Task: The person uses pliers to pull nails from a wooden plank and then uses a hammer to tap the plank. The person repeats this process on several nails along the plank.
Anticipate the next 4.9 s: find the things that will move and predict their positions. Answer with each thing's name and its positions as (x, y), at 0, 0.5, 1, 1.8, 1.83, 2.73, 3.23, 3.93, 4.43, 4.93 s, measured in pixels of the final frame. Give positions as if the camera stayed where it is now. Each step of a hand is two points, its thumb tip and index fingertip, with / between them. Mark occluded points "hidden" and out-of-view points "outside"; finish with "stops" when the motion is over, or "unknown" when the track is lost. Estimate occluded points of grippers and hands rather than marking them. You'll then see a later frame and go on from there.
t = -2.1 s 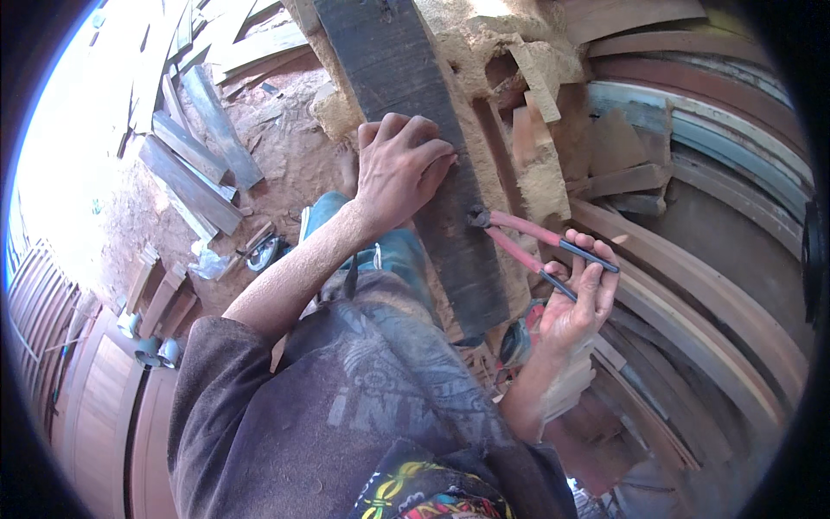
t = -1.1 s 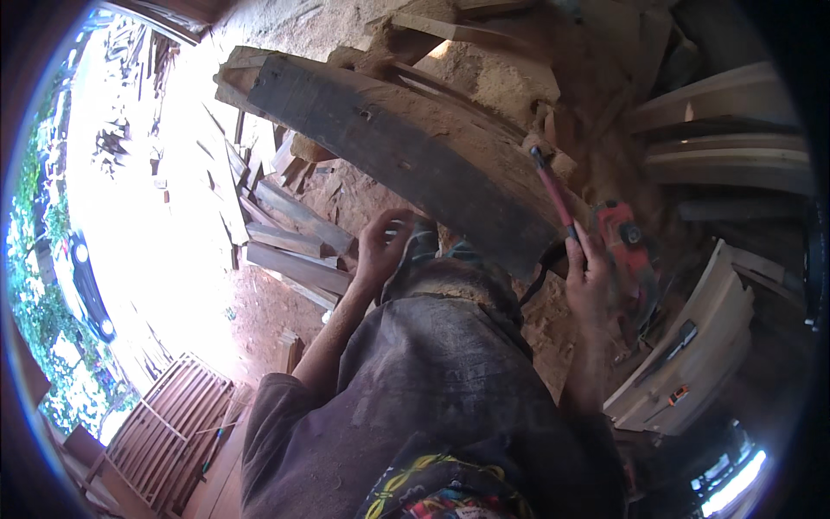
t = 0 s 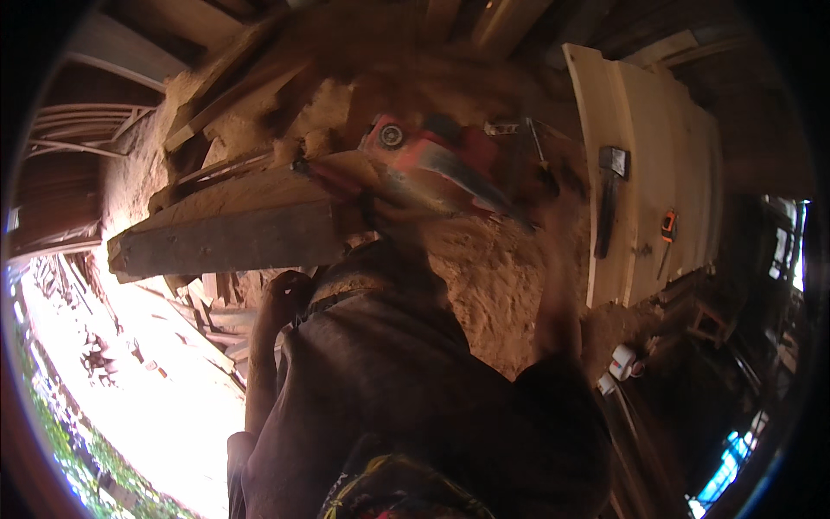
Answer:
yellow and black screwdriver: (543, 166) (357, 237) (331, 244) (258, 250) (255, 252) (131, 213) (220, 258) (212, 250) (133, 210) (139, 208)
black-handled hatchet hammer: (610, 188) (610, 188) (610, 188) (610, 188) (610, 188) (360, 228) (362, 255) (432, 271) (325, 240) (294, 240)
left hand: (303, 284)/(304, 280) (426, 256)/(423, 185) (347, 258)/(322, 223) (276, 245)/(258, 239) (271, 245)/(252, 238) (131, 199)/(144, 199) (252, 268)/(243, 214) (245, 256)/(234, 211) (139, 195)/(147, 192) (143, 196)/(149, 193)
right hand: (544, 178)/(557, 165) (419, 245)/(425, 184) (539, 160)/(556, 143) (618, 155)/(628, 162) (619, 153)/(629, 160) (288, 231)/(302, 242) (328, 277)/(335, 251) (374, 285)/(393, 279) (267, 259)/(282, 265) (244, 259)/(257, 263)

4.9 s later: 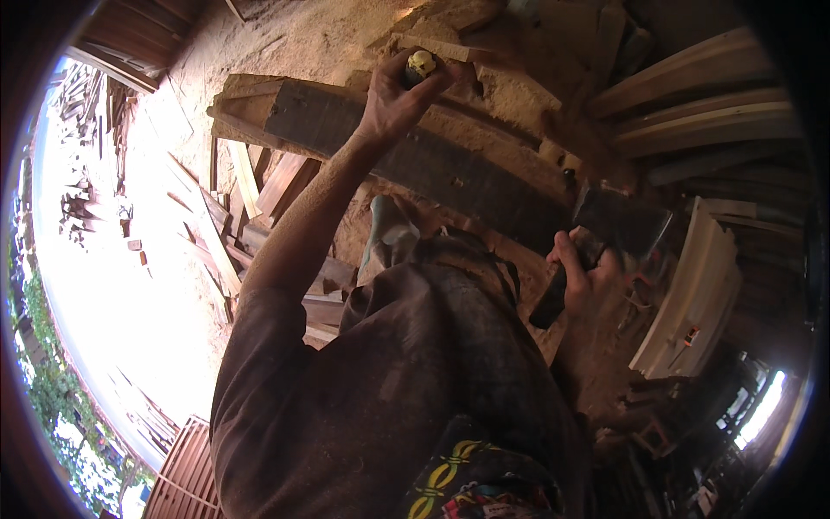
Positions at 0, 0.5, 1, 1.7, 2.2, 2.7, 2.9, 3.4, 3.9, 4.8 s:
yellow and black screwdriver: (419, 73) (421, 70) (439, 84) (433, 80) (390, 73) (501, 207) (495, 174) (488, 165) (485, 133) (478, 151)
black-handled hatchet hammer: (597, 244) (620, 196) (530, 76) (503, 66) (539, 204) (542, 195) (550, 188) (548, 192) (571, 177) (572, 173)
left hand: (454, 72)/(445, 73) (461, 74)/(455, 67) (468, 88)/(460, 77) (463, 89)/(459, 91) (417, 69)/(413, 80) (524, 229)/(534, 206) (519, 193)/(522, 169) (516, 171)/(505, 157) (510, 129)/(497, 120) (499, 144)/(492, 141)
right hand: (562, 232)/(567, 242) (573, 185)/(579, 189) (511, 110)/(532, 95) (497, 94)/(515, 97) (510, 210)/(525, 207) (513, 212)/(524, 206) (516, 211)/(524, 213) (516, 215)/(525, 214) (537, 189)/(547, 191) (546, 189)/(556, 179)

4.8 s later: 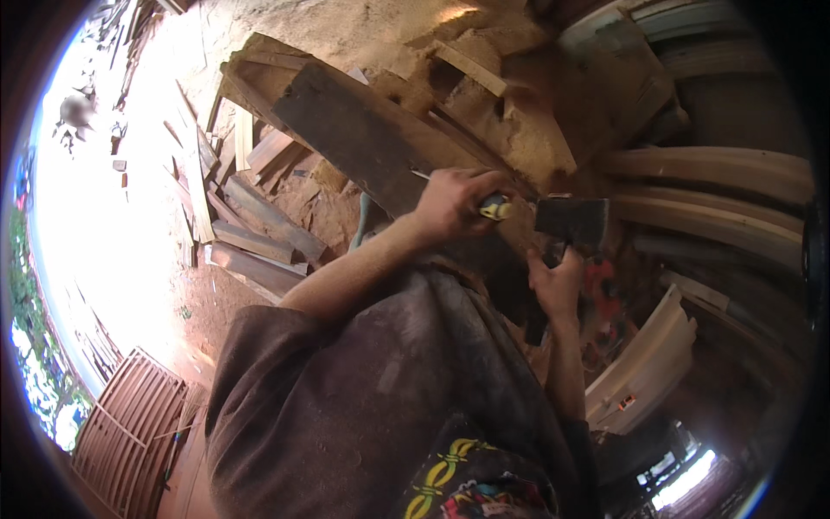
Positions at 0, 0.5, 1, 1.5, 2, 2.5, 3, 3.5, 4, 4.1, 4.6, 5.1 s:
yellow and black screwdriver: (480, 201) (407, 87) (448, 92) (477, 113) (477, 120) (467, 121) (458, 123) (412, 79) (468, 107) (470, 114) (475, 126) (468, 119)
black-handled hatchet hammer: (562, 243) (516, 243) (516, 241) (695, 189) (728, 225) (513, 223) (514, 222) (515, 221) (522, 215) (564, 195) (594, 137) (558, 120)
left hand: (502, 201)/(496, 196) (450, 79)/(433, 97) (486, 104)/(472, 107) (496, 140)/(490, 135) (496, 142)/(484, 135) (493, 142)/(482, 136) (485, 139)/(470, 142) (453, 82)/(439, 92) (494, 124)/(483, 122) (492, 130)/(482, 127) (495, 138)/(488, 131) (485, 132)/(482, 121)
right hand: (531, 248)/(544, 240) (489, 259)/(497, 257) (487, 257)/(495, 258) (652, 133)/(655, 140) (714, 145)/(704, 157) (486, 244)/(504, 228) (479, 237)/(505, 224) (482, 235)/(500, 232) (490, 234)/(509, 226) (527, 213)/(545, 210) (569, 169)/(587, 155) (544, 146)/(562, 148)

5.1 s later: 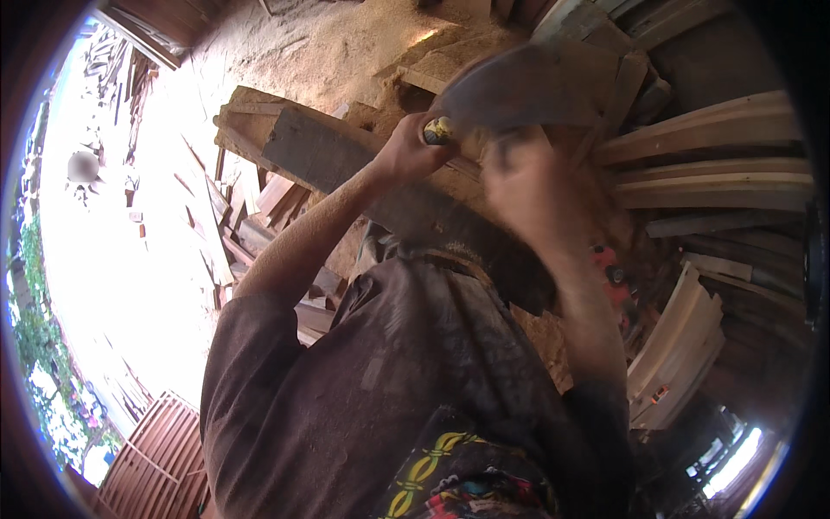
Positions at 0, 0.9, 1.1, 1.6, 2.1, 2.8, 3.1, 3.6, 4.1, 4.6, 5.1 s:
yellow and black screwdriver: (436, 132) (464, 196) (379, 87) (375, 122) (387, 142) (415, 126) (411, 105) (481, 197) (595, 335) (532, 308) hidden
black-handled hatchet hammer: (516, 114) (515, 223) (515, 227) (517, 222) (680, 223) (586, 148) (520, 191) (512, 257) (610, 342) (622, 345) hidden
left hand: (454, 142)/(450, 132) (493, 172)/(496, 160) (427, 80)/(416, 90) (414, 109)/(399, 128) (424, 131)/(407, 142) (449, 130)/(439, 124) (431, 110)/(431, 106) (505, 198)/(505, 190) (548, 382)/(575, 376) (542, 316)/(553, 299) (450, 264)/(452, 240)
right hand: (507, 143)/(527, 142) (487, 249)/(500, 246) (488, 247)/(500, 242) (488, 244)/(501, 238) (624, 165)/(647, 131) (513, 132)/(539, 116) (494, 224)/(508, 201) (486, 280)/(496, 269) (603, 343)/(605, 328) (615, 337)/(631, 328) (617, 340)/(630, 341)

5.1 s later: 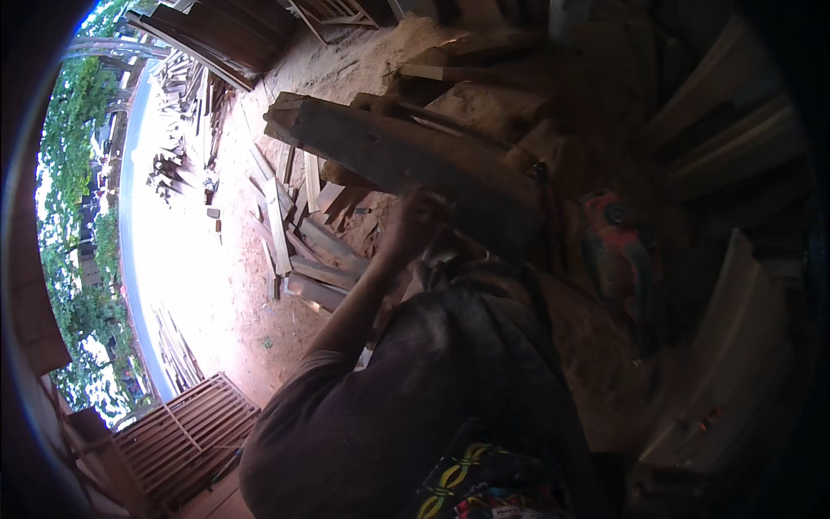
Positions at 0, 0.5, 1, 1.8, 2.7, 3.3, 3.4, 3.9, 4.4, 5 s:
dark weathered wooden plank: (402, 166) (397, 163) (404, 162) (424, 162) (424, 139) (440, 130) (445, 141) (428, 156) (433, 152) (416, 163)
red-handled pincer pliers: (550, 205) (550, 205) (567, 203) (588, 181) (561, 248) (552, 255) (533, 270) (480, 289) (469, 294) (447, 296)
left hand: (438, 219)/(437, 195) (414, 198)/(404, 176) (418, 208)/(412, 184) (493, 225)/(499, 233) (516, 232)/(504, 221) (495, 233)/(493, 233) (476, 236)/(476, 240) (431, 246)/(462, 235) (440, 252)/(472, 245) (433, 251)/(461, 244)
right hand: (664, 338)/(680, 341) (620, 248)/(635, 238) (559, 205)/(582, 198) (564, 164)/(578, 167) (531, 227)/(544, 225) (521, 252)/(537, 228) (505, 265)/(522, 241) (455, 303)/(483, 271) (447, 308)/(479, 281) (434, 316)/(458, 295)

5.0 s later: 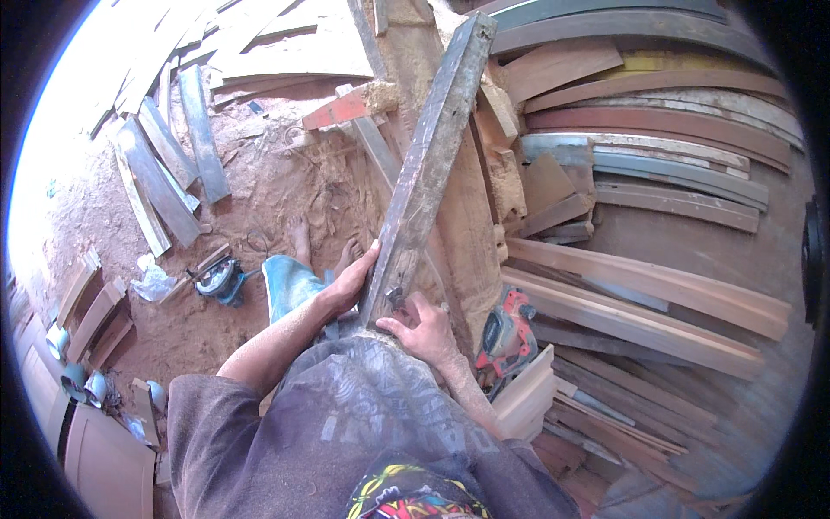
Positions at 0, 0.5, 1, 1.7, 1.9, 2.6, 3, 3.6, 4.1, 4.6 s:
dark weathered wooden plank: (428, 162) (427, 167) (400, 166) (395, 188) (387, 183) (395, 201) (431, 191) (435, 196) (438, 176) (458, 189)
red-handled pincer pliers: (406, 311) (426, 309) (478, 313) (479, 296) (478, 297) (477, 299) (479, 296) (459, 295) (473, 269) (494, 287)
left hand: (374, 244)/(393, 250) (394, 271)/(377, 236) (372, 250)/(370, 245) (365, 271)/(399, 281) (358, 270)/(392, 276) (362, 273)/(403, 275) (414, 272)/(402, 263) (430, 279)/(402, 268) (440, 251)/(409, 240) (450, 284)/(457, 243)
right hand: (379, 322)/(406, 311) (401, 316)/(408, 302) (459, 309)/(464, 308) (460, 300)/(467, 294) (460, 302)/(467, 297) (459, 304)/(466, 301) (461, 300)/(467, 295) (445, 299)/(455, 282) (456, 272)/(465, 262) (502, 259)/(474, 250)

